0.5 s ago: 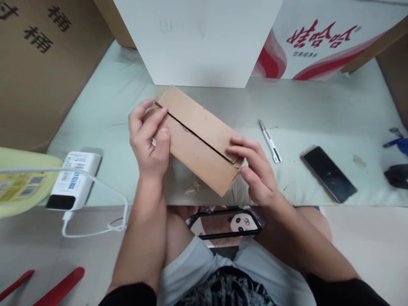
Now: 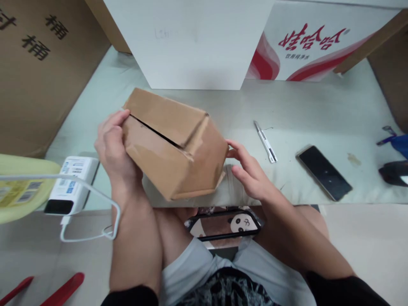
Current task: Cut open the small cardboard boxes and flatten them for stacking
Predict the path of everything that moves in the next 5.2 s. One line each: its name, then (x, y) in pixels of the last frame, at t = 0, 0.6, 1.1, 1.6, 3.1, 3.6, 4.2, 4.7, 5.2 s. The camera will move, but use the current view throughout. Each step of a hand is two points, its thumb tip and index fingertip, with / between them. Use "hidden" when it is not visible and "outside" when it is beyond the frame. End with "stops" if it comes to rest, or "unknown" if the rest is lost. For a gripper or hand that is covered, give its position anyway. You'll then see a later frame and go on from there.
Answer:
small brown cardboard box: (175, 144) (234, 119) (217, 133) (217, 137) (235, 148) (222, 144) (227, 137) (230, 137) (230, 137)
white utility knife: (266, 142) (266, 142) (266, 142) (264, 140) (287, 163) (273, 160) (273, 155) (266, 166) (261, 169)
left hand: (117, 126)/(127, 114) (201, 138)/(200, 165) (201, 161)/(210, 134) (201, 159)/(214, 139) (244, 210)/(225, 160) (237, 193)/(239, 167) (238, 191)/(253, 178) (238, 188)/(253, 179) (237, 188)/(253, 183)
right hand: (233, 165)/(223, 141) (264, 162)/(251, 134) (231, 171)/(219, 150) (262, 148)/(267, 137) (241, 190)/(270, 145) (249, 165)/(248, 143) (253, 157)/(251, 135) (251, 160)/(255, 150) (248, 163)/(249, 162)

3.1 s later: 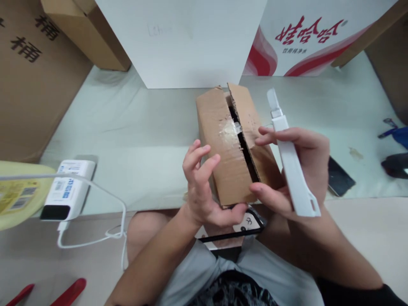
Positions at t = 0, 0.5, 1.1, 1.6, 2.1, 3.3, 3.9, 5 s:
small brown cardboard box: (235, 143) (228, 137) (228, 131) (230, 133) (230, 132) (231, 132) (234, 137) (198, 110)
white utility knife: (291, 157) (275, 155) (275, 150) (268, 162) (263, 165) (270, 174) (296, 139) (268, 135)
left hand: (247, 209)/(225, 158) (238, 192)/(240, 165) (240, 190)/(254, 176) (240, 186)/(255, 176) (239, 186)/(254, 181) (239, 185)/(256, 177) (242, 186)/(252, 175) (168, 135)/(168, 141)
right hand: (242, 188)/(272, 139) (250, 162)/(249, 139) (254, 153)/(251, 131) (252, 156)/(255, 146) (248, 160)/(249, 159) (253, 163)/(255, 164) (283, 127)/(289, 128) (234, 169)/(224, 142)

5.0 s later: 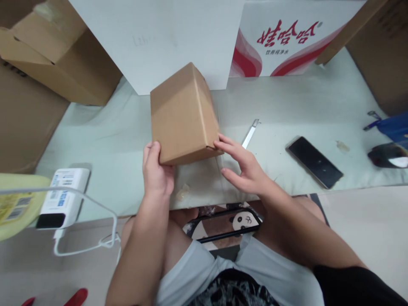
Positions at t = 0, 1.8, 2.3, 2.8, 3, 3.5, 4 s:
small brown cardboard box: (184, 115) (176, 125) (174, 113) (173, 103) (204, 80) (199, 92) (200, 86)
right hand: (221, 169)/(210, 143) (232, 168)/(208, 140) unknown

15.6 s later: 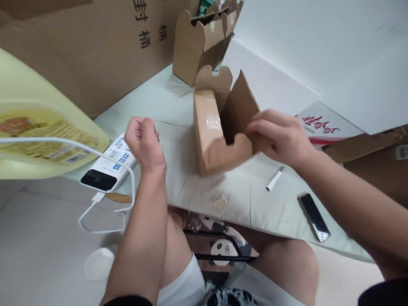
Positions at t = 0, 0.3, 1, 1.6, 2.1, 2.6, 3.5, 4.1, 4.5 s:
small brown cardboard box: (226, 126) (234, 169) (191, 152) (197, 153) (202, 170) (199, 169) (183, 138) (221, 136) (204, 146)
left hand: (156, 114)/(160, 129) (262, 161)/(264, 146) (307, 154)/(276, 145) unknown
right hand: (255, 134)/(243, 137) (303, 205)/(297, 214) (328, 197)/(319, 201) (287, 189)/(298, 190) (283, 190)/(292, 188) (288, 187)/(276, 183) (278, 169)/(259, 162) (323, 172)/(303, 165) (308, 180)/(293, 183)

